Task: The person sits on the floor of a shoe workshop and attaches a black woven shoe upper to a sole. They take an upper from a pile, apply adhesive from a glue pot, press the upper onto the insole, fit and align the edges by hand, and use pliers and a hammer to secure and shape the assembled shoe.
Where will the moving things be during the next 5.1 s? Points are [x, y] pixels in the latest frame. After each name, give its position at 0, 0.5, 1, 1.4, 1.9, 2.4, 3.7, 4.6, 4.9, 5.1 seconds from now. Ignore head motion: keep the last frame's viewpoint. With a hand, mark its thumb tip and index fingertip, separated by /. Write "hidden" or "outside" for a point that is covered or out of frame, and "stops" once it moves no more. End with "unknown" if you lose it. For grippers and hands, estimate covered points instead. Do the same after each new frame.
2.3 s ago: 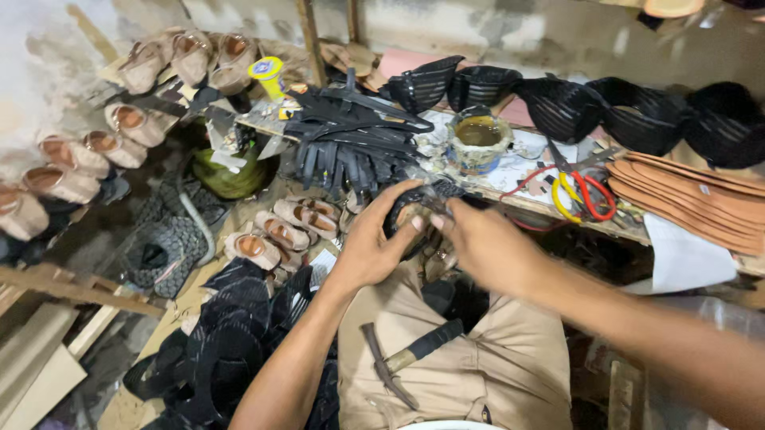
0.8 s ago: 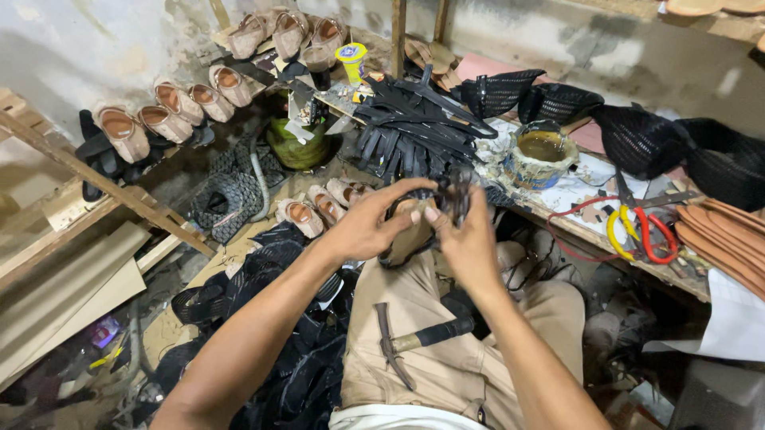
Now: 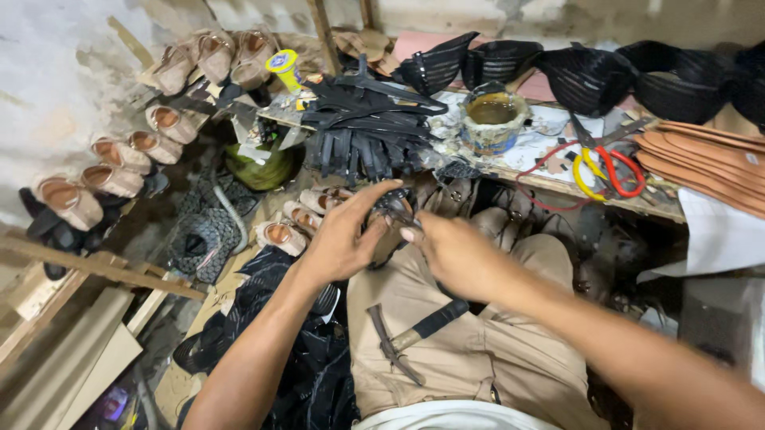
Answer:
black woven shoe on a last with tan insole: [390, 225] [364, 229] [374, 214] [411, 198] [414, 194] [428, 193] [402, 204] [457, 223] [440, 213] [430, 215]
metal lasting pliers: [409, 221] [376, 223] [501, 294] [533, 364] stops
hammer with black-wrapped handle: [409, 338] [409, 338] [409, 338] [409, 338] [442, 333] [453, 327] [452, 365] stops
left hand: [383, 222]/[395, 182] [359, 221]/[369, 187] [347, 175]/[337, 164] [376, 149]/[378, 147] [390, 150]/[387, 148] [407, 135]/[410, 126] [392, 168]/[376, 149] [410, 186]/[419, 182] [394, 173]/[408, 174] [382, 177]/[394, 181]
right hand: [403, 233]/[412, 232] [386, 244]/[393, 233] [490, 310]/[497, 281] [553, 243]/[555, 234] [448, 374]/[431, 341] [455, 325]/[436, 305] [462, 351]/[456, 334] [478, 284]/[498, 240] [458, 286]/[486, 226] [453, 269]/[468, 219]

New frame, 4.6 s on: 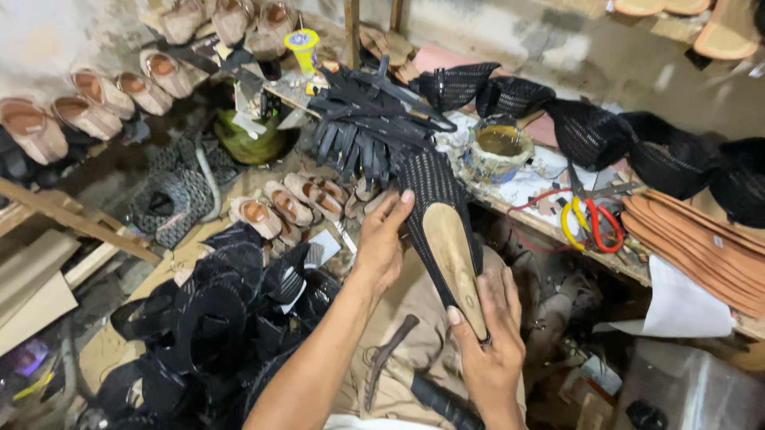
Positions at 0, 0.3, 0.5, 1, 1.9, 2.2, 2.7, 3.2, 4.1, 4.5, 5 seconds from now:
black woven shoe on a last with tan insole: [447, 245] [432, 231] [421, 231] [407, 234] [434, 226] [417, 234] [405, 280] [403, 268] [387, 271] [382, 279] [384, 280]
metal lasting pliers: [487, 395] [487, 395] [487, 395] [487, 395] [487, 395] [487, 395] [487, 395] [487, 395] [436, 241] [423, 241] [431, 243]
left hand: [408, 198]/[418, 196] [395, 181]/[407, 185] [381, 182]/[392, 188] [372, 198]/[382, 206] [366, 166]/[368, 151] [420, 188]/[419, 171] [436, 275]/[444, 240] [435, 251]/[428, 224] [397, 230]/[400, 218] [396, 238]/[396, 228] [409, 243]/[403, 228]
right hand: [454, 309]/[484, 271] [436, 307]/[475, 254] [434, 289]/[460, 244] [413, 296]/[437, 226] [469, 276]/[463, 247] [459, 265]/[452, 251] [487, 254]/[480, 243] [482, 330]/[486, 323] [442, 267]/[445, 260] [448, 262]/[440, 241] [453, 264]/[445, 252]

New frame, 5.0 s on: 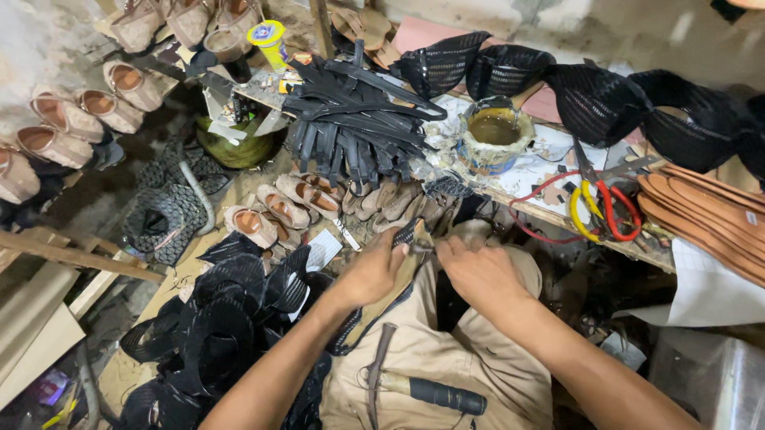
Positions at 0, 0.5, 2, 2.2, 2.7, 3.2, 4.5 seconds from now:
black woven shoe on a last with tan insole: [382, 287] [377, 285] [403, 238] [409, 243] [423, 252] [411, 256] [399, 265]
metal lasting pliers: [427, 246] [423, 245] [415, 207] [419, 218] [434, 210] [422, 227] [406, 251]
left hand: [404, 246]/[398, 228] [398, 232]/[402, 228] [389, 191]/[390, 162] [398, 200]/[388, 160] [419, 209]/[400, 162] [401, 203]/[394, 168] [384, 194]/[396, 187]
right hand: [454, 263]/[445, 250] [440, 257]/[435, 245] [454, 218]/[440, 188] [464, 217]/[449, 186] [477, 219]/[469, 194] [477, 222]/[461, 193] [448, 244]/[442, 211]

